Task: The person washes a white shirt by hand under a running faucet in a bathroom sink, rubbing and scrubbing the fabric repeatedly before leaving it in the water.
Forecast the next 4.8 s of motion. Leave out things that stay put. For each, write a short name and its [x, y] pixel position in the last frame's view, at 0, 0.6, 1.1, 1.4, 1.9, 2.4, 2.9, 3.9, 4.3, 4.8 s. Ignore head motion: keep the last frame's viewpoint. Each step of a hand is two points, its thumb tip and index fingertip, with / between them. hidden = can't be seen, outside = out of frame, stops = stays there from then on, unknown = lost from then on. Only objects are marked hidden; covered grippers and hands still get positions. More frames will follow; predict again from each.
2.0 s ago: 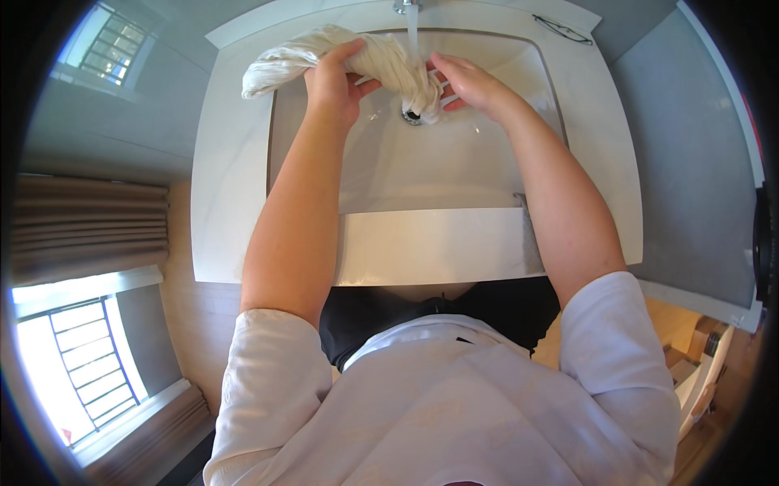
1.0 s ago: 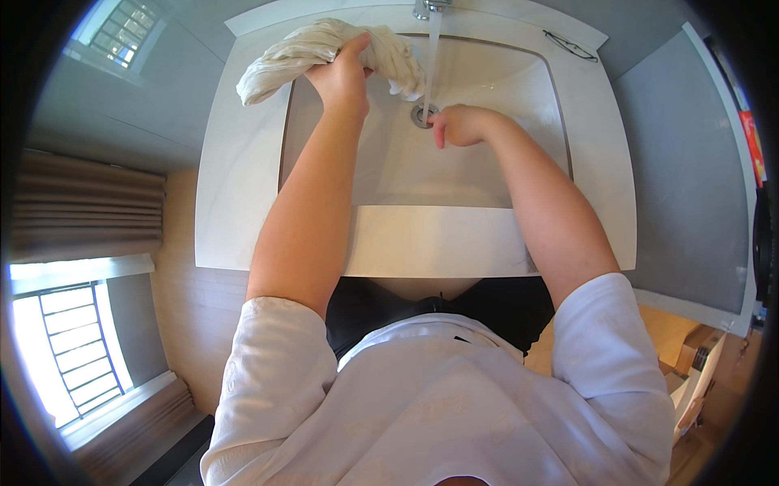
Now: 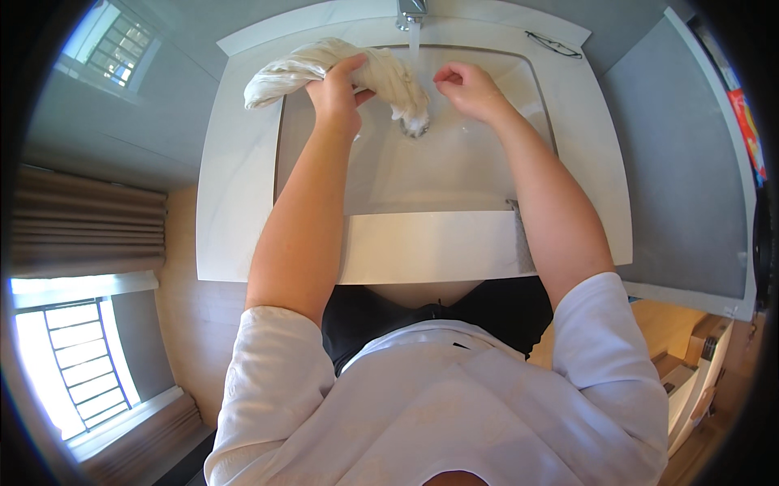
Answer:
left hand: [358, 56]/[342, 54] [370, 64]/[351, 58] [370, 67]/[354, 62] [373, 68]/[355, 60] [367, 67]/[352, 67] [363, 68]/[351, 68] [363, 65]/[352, 67] [369, 69]/[348, 65] stops
right hand: [438, 85]/[437, 83] [437, 63]/[436, 64] [424, 37]/[423, 36] [428, 72]/[429, 74] unknown

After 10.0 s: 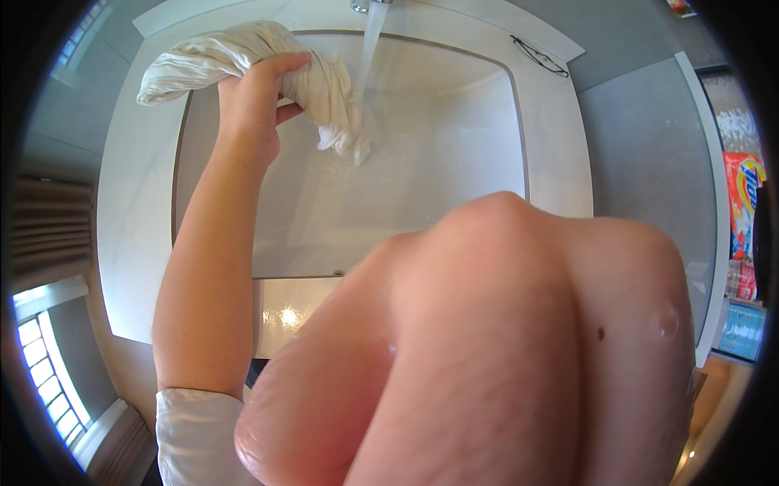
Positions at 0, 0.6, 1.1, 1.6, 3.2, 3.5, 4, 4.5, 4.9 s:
white shirt: [263, 46] [267, 43] [264, 43] [221, 50] stops
left hand: [304, 56]/[286, 52] [309, 54]/[289, 50] [312, 46]/[277, 38] [281, 31]/[213, 43] [288, 33]/[233, 33] [288, 31]/[223, 35] [283, 34]/[231, 37] [289, 35]/[223, 36] [292, 37]/[225, 36]
right hand: [444, 477]/[398, 465] [436, 485]/[387, 472] [400, 65]/[393, 68] [366, 103]/[361, 112] [358, 113]/[362, 110] [359, 98]/[365, 100] [376, 83]/[371, 96] [371, 91]/[363, 93] [369, 83]/[370, 99]

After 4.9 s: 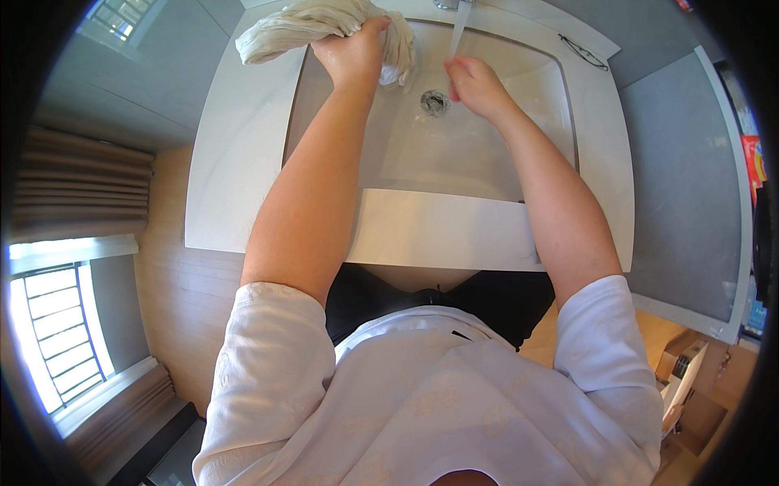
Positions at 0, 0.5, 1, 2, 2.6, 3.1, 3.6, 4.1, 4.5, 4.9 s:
white shirt: [331, 22] [330, 22] [330, 21] [341, 21] [377, 31] [399, 45] [408, 49] [409, 64] [418, 72] [422, 72]
chrome drain stopper: [435, 103] [435, 103] [432, 103] [440, 98] hidden hidden [410, 102] hidden hidden hidden
left hand: [389, 19]/[329, 14] [387, 20]/[329, 15] [386, 18]/[330, 14] [395, 23]/[340, 13] [396, 32]/[389, 31] [399, 36]/[409, 40] [422, 47]/[411, 45] [422, 72]/[417, 50] [424, 75]/[421, 48] [427, 64]/[416, 29]
right hand: [445, 64]/[445, 78] [451, 63]/[449, 71] [448, 103]/[440, 105] [453, 132]/[441, 112] [462, 56]/[451, 63] [417, 64]/[420, 58] [415, 84]/[413, 69] [425, 73]/[441, 42] [411, 61]/[423, 33] [416, 55]/[423, 40]

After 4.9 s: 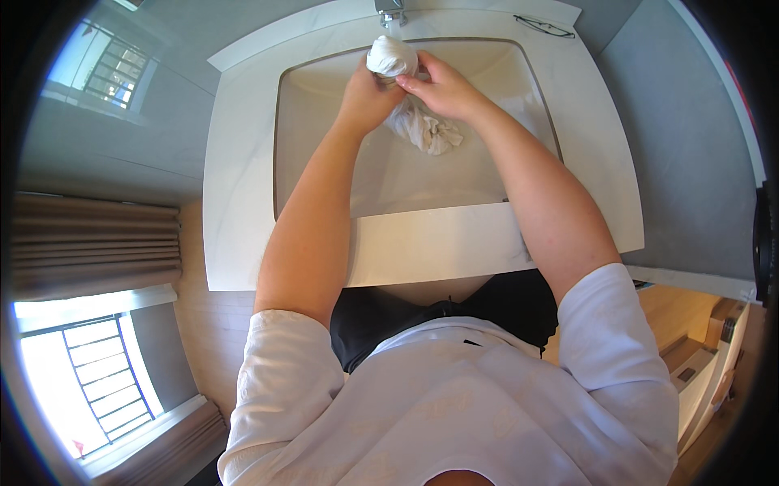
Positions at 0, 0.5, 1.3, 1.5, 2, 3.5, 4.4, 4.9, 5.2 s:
white shirt: [405, 94] [410, 95] [405, 96] [404, 97] [398, 102] [417, 111] [416, 119] stops
left hand: [408, 85]/[390, 53] [410, 84]/[386, 37] [401, 73]/[385, 39] [401, 65]/[387, 47] [391, 57]/[387, 62] [401, 65]/[399, 63] [389, 54]/[396, 71] [379, 51]/[386, 67] [386, 56]/[391, 72]
right hand: [394, 79]/[399, 62] [401, 74]/[408, 69] [409, 63]/[412, 50] [406, 63]/[411, 57] [401, 62]/[396, 79] [438, 59]/[429, 64] [408, 84]/[419, 85] [411, 69]/[398, 75] [416, 55]/[395, 71]

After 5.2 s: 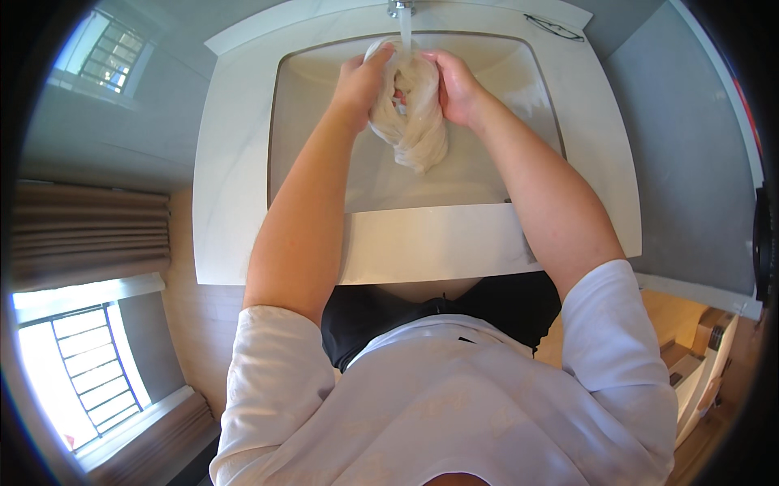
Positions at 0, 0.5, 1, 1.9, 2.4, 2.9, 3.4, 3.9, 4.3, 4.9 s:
white shirt: [411, 109] [418, 121] [423, 114] [421, 120] [421, 113] [424, 81] [417, 92] [428, 91] [414, 87] [414, 89]
left hand: [390, 45]/[393, 62] [396, 40]/[409, 68] [405, 43]/[415, 65] [403, 47]/[414, 69] [391, 38]/[392, 65] [389, 30]/[357, 47] [389, 58]/[373, 71] [415, 103]/[406, 69] [397, 81]/[391, 66] [405, 83]/[401, 64]
right hand: [422, 45]/[398, 61] [415, 41]/[397, 73] [424, 43]/[411, 73] [424, 42]/[412, 69] [425, 34]/[425, 55] [439, 27]/[464, 29] [423, 51]/[443, 64] [431, 45]/[443, 62] [413, 74]/[424, 62] [421, 87]/[417, 76]

